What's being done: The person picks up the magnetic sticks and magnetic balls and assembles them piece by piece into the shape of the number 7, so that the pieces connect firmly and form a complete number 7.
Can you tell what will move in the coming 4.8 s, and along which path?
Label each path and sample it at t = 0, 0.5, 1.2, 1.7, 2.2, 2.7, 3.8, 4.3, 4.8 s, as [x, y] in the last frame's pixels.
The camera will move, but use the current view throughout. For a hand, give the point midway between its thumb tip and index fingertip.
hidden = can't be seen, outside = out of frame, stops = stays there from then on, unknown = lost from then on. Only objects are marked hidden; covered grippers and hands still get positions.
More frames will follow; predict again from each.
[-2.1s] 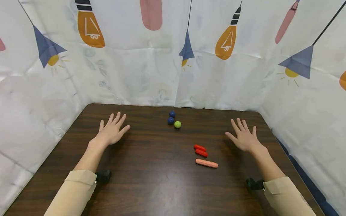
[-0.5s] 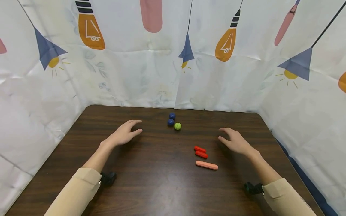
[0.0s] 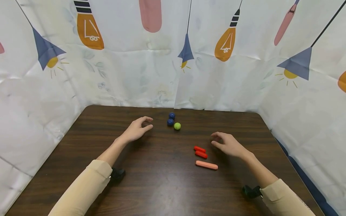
blue magnetic ball: [170, 122] [170, 122] [170, 122] [171, 121] [171, 122] [168, 123] [164, 130] stops
short red magnetic stick: [200, 149] [200, 149] [200, 149] [200, 149] [200, 149] [199, 149] [200, 148] [199, 145] [196, 140]
left hand: [146, 124] [155, 123] [162, 120] [165, 121] [165, 122] [163, 123] [159, 130] [159, 131] [160, 133]
right hand: [207, 140] [201, 145] [198, 147] [197, 148] [197, 149] [197, 150] [198, 150] [196, 147] [193, 142]

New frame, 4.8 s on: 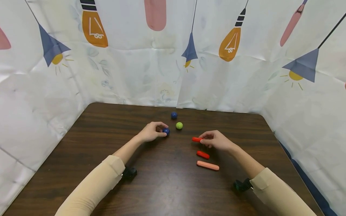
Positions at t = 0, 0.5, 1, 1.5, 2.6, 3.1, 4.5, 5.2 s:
short red magnetic stick: [198, 140] [193, 137] [188, 137] [185, 136] [180, 137] [179, 137] stops
left hand: [161, 132] [162, 134] [163, 135] stops
right hand: [195, 142] [190, 139] [186, 139] [182, 138] [178, 138] [177, 139] [182, 136] [182, 121]

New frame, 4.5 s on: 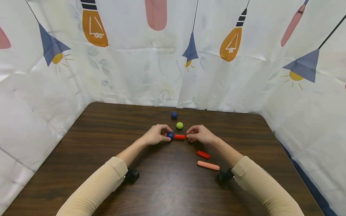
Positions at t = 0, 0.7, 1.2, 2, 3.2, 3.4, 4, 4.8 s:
blue magnetic ball: [174, 115] [174, 115] [174, 115] [174, 115] [177, 114] [178, 114] [182, 116] [187, 121]
right hand: [182, 136] [182, 121] [177, 115] [172, 113] [171, 114] [172, 114] [176, 116] [182, 121]

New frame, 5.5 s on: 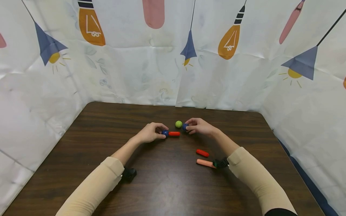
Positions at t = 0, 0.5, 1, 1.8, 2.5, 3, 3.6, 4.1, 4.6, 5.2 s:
left hand: [161, 134] [161, 134] [161, 133] [162, 132] [164, 132] [166, 132] stops
right hand: [181, 127] [180, 130] [180, 131] [179, 131] [180, 132] [180, 132] [180, 132] [180, 132] [184, 130] [192, 139]

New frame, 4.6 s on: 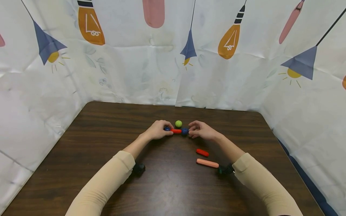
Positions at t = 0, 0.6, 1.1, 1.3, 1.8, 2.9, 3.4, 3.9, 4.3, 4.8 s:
short red magnetic stick: [202, 152] [202, 152] [202, 152] [202, 152] [202, 152] [196, 150] [183, 153] [174, 160] stops
right hand: [184, 129] [192, 139] [198, 145] [199, 147] [199, 152] [191, 153] [178, 156] [169, 163] [168, 165] [177, 160]

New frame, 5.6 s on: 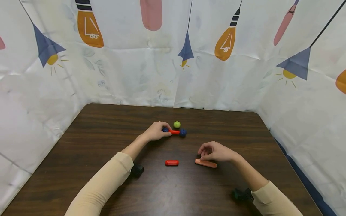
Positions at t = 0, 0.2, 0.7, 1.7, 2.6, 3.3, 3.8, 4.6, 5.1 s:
long pink magnetic stick: [206, 163] [206, 163] [206, 163] [204, 158] [196, 152] [190, 149] [187, 147] [182, 146] [180, 146]
right hand: [195, 159] [198, 160] [200, 164] [199, 161] [191, 153] [185, 150] [182, 148] [178, 146] [175, 146]

